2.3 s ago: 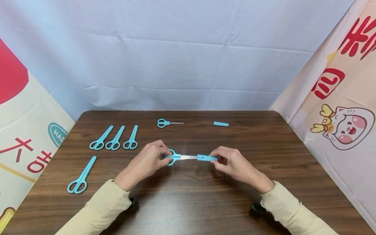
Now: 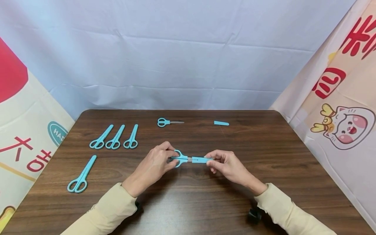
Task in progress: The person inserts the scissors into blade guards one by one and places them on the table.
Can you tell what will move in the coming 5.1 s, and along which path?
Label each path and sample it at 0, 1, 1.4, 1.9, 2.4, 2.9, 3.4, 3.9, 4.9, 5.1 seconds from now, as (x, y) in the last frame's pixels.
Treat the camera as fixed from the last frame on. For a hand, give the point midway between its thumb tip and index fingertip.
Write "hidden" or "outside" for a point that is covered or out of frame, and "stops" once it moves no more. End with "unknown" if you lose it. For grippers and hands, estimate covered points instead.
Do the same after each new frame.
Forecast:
light blue scissors: (186, 159) (187, 159) (188, 160) (187, 158) (186, 157) (184, 154) (176, 153) (163, 154) (133, 157) (127, 160)
light blue blade guard: (202, 160) (201, 160) (201, 160) (200, 159) (199, 157) (196, 153) (188, 150) (176, 148) (146, 148) (139, 150)
left hand: (183, 159) (185, 160) (186, 161) (186, 159) (184, 158) (181, 157) (173, 157) (161, 158) (133, 162) (127, 165)
right hand: (210, 161) (209, 161) (209, 161) (207, 159) (206, 158) (208, 152) (215, 143) (221, 138) (235, 127) (236, 126)

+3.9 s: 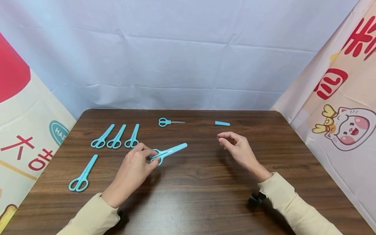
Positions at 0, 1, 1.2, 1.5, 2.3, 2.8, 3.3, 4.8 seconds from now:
light blue scissors: (164, 153) (135, 157) (128, 159) (122, 162) (112, 168) (109, 170) (110, 172) (106, 174)
light blue blade guard: (177, 148) (147, 148) (140, 150) (133, 152) (122, 158) (117, 161) stops
left hand: (162, 158) (134, 162) (128, 164) (122, 167) (111, 175) (108, 179) (109, 182) (108, 183)
right hand: (223, 138) (236, 127) (237, 126) (237, 125) (235, 123) (234, 124) (233, 124) (231, 124)

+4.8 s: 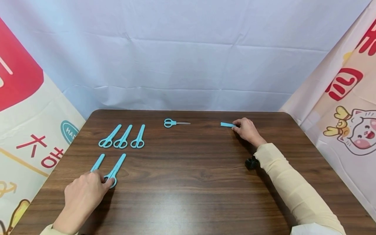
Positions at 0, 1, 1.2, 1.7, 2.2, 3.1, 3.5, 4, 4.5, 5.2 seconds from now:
left hand: (114, 183) (154, 135) (158, 131) (164, 125) (168, 122) (173, 122) (173, 122) (174, 123) stops
right hand: (237, 126) (236, 126) (236, 126) (236, 126) (236, 126) (233, 127) (233, 128) (231, 128) stops

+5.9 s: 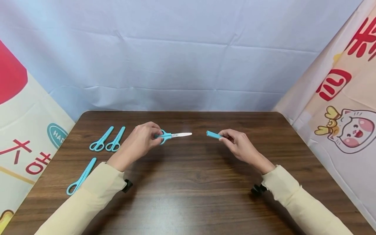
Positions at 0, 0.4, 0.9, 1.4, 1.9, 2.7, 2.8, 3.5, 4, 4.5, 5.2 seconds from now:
light blue scissors: (170, 136) (172, 145) (174, 154) (176, 159) (176, 162) (181, 167) (181, 167) (183, 170) (183, 170) stops
light blue blade guard: (214, 135) (212, 143) (210, 153) (209, 158) (207, 161) (204, 166) (203, 167) (201, 169) stops
left hand: (167, 139) (169, 147) (170, 156) (172, 162) (173, 165) (178, 168) (178, 168) (179, 170) (179, 171) (182, 171) (183, 173)
right hand: (223, 138) (221, 147) (219, 157) (219, 162) (217, 164) (213, 168) (213, 169) (211, 171) (210, 172) stops

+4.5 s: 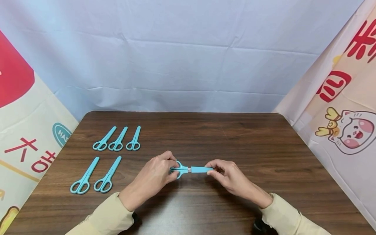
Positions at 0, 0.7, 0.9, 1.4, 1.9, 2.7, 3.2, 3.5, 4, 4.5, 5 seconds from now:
light blue scissors: (186, 170) (186, 171) (186, 172) (185, 171) (182, 173) (171, 171) (155, 169) (149, 169) (134, 171) (128, 172) (128, 174)
light blue blade guard: (201, 170) (200, 171) (200, 172) (198, 171) (196, 171) (183, 164) (166, 158) (160, 158) (143, 159) (135, 161) (132, 162)
left hand: (183, 170) (184, 172) (184, 173) (184, 172) (181, 176) (168, 176) (155, 174) (148, 175) (135, 177) (126, 183) (127, 185)
right hand: (211, 172) (209, 173) (210, 173) (207, 173) (204, 172) (207, 159) (218, 153) (224, 150) (231, 150) (245, 154) (260, 155)

